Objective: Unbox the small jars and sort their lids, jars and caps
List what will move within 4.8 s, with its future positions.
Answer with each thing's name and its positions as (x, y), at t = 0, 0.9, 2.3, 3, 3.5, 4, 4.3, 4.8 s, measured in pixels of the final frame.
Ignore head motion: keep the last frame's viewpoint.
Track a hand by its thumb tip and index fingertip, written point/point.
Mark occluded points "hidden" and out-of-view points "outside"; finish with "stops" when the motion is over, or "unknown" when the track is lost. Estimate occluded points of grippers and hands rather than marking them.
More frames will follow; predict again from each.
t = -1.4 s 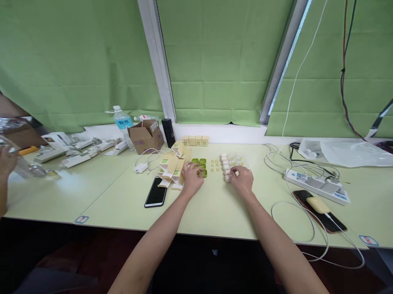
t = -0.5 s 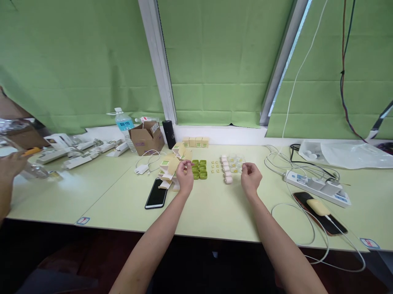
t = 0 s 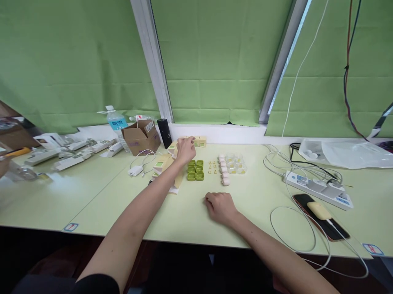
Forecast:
small tan paper box: (203, 142) (202, 141) (210, 182) (208, 188) (208, 186) (209, 187) (210, 190) (210, 182)
left hand: (193, 148)/(195, 140) (203, 144)/(205, 139) (205, 178)/(207, 170) (206, 192)/(209, 174) (210, 196)/(209, 174) (210, 194)/(211, 174) (213, 199)/(213, 170) (211, 191)/(209, 172)
right hand: (208, 200)/(209, 203) (203, 207)/(204, 206) (209, 189)/(209, 177) (214, 186)/(212, 179) (212, 190)/(208, 181) (216, 193)/(210, 178) (217, 196)/(210, 176) (223, 172)/(226, 165)

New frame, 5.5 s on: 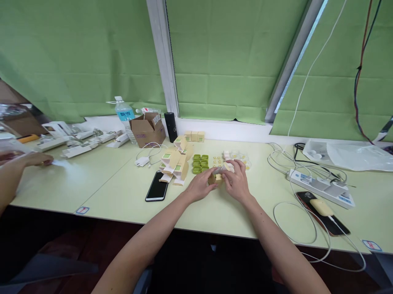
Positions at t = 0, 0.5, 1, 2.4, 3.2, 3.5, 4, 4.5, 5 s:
small tan paper box: (216, 175) (216, 176) (216, 176) (210, 167) (207, 162) (219, 163) stops
left hand: (218, 185)/(218, 169) (217, 185)/(219, 168) (215, 184)/(221, 168) (205, 167)/(203, 156) (204, 170)/(203, 159) (208, 176)/(213, 167) (211, 173)/(208, 159) (211, 173)/(211, 160) (213, 174)/(212, 163)
right hand: (226, 176)/(220, 174) (223, 176)/(227, 184) (225, 173)/(225, 177) (215, 169)/(216, 160) (215, 168)/(220, 159) (216, 168)/(217, 158) (224, 164)/(220, 156) (222, 166)/(221, 156) (220, 168)/(219, 158)

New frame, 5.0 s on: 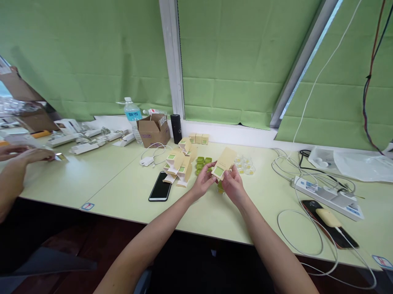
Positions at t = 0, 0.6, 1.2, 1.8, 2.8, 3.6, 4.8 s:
small tan paper box: (224, 163) (224, 165) (224, 165) (221, 164) (221, 165) (219, 170) (235, 139)
left hand: (217, 177)/(217, 165) (215, 184)/(215, 169) (217, 177)/(214, 167) (210, 173)/(216, 172) (209, 176)/(217, 173) (214, 171)/(208, 176) (210, 168)/(208, 168)
right hand: (225, 171)/(224, 162) (227, 169)/(228, 159) (227, 168)/(227, 161) (228, 167)/(224, 162) (223, 171)/(222, 164) (220, 172)/(220, 169) (239, 145)/(240, 145)

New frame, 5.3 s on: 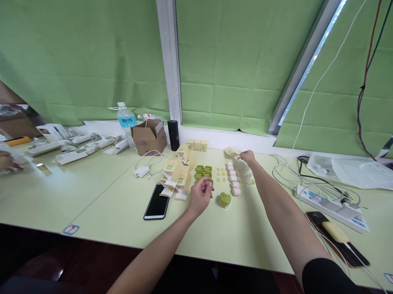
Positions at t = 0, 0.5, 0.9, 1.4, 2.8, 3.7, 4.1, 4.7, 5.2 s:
small tan paper box: (232, 153) (231, 150) (215, 150) (220, 154) (225, 156) stops
green square lid: (225, 198) (225, 198) (225, 198) (225, 198) (223, 198) (210, 179) (209, 178) (211, 179) (214, 183)
small clear jar: (225, 205) (225, 205) (225, 205) (225, 205) (225, 205) (225, 201) (250, 184) (246, 186) (247, 188)
small yellow lid handle: (225, 196) (225, 196) hidden hidden hidden (211, 173) (209, 172) (212, 174) (214, 177)
left hand: (213, 183)/(212, 183) (214, 183)/(212, 183) (223, 202)/(226, 204) (222, 200)/(226, 203) (225, 206)/(224, 192) (214, 182)/(208, 172) (212, 181)/(206, 172) (215, 183)/(209, 173) (217, 185)/(209, 181)
right hand: (238, 155)/(238, 155) (235, 152)/(234, 152) (223, 155)/(221, 152) (225, 158)/(224, 156) (227, 194)/(226, 197) (228, 197)/(227, 197) (250, 185)/(245, 186) (251, 191)/(246, 192) (223, 191)/(220, 184)

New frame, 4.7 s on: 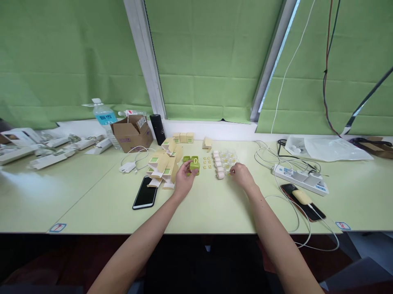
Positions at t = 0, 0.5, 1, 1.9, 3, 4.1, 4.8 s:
green square lid: (195, 166) (197, 169) (203, 170) (200, 172) (200, 172) (194, 166) (195, 168)
white inner cap: hidden hidden (206, 172) (204, 173) (205, 171) (223, 182) (222, 181)
left hand: (198, 169)/(193, 161) (200, 170)/(194, 168) (200, 172)/(202, 170) (200, 174)/(202, 167) (203, 177)/(202, 166) (195, 170)/(192, 161) (196, 171)/(194, 162)
right hand: (234, 174)/(230, 175) (206, 175)/(203, 169) (205, 175)/(205, 167) (205, 176)/(200, 169) (207, 176)/(203, 167) (226, 186)/(222, 181) (227, 185)/(224, 175)

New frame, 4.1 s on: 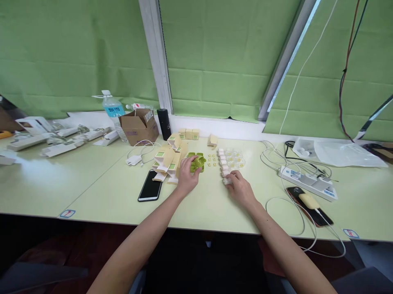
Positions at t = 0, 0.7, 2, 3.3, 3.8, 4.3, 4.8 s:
green square lid: (200, 163) (201, 164) (209, 169) stops
left hand: (200, 167)/(198, 158) (202, 168)/(200, 159) (205, 168)/(205, 168) (205, 169)/(205, 169) (204, 168)/(208, 166) stops
right hand: (230, 185)/(226, 179) (231, 184)/(229, 174) (208, 175)/(208, 164) (207, 175)/(206, 163) (207, 172)/(209, 162) (207, 172)/(208, 162) (207, 172)/(207, 166)

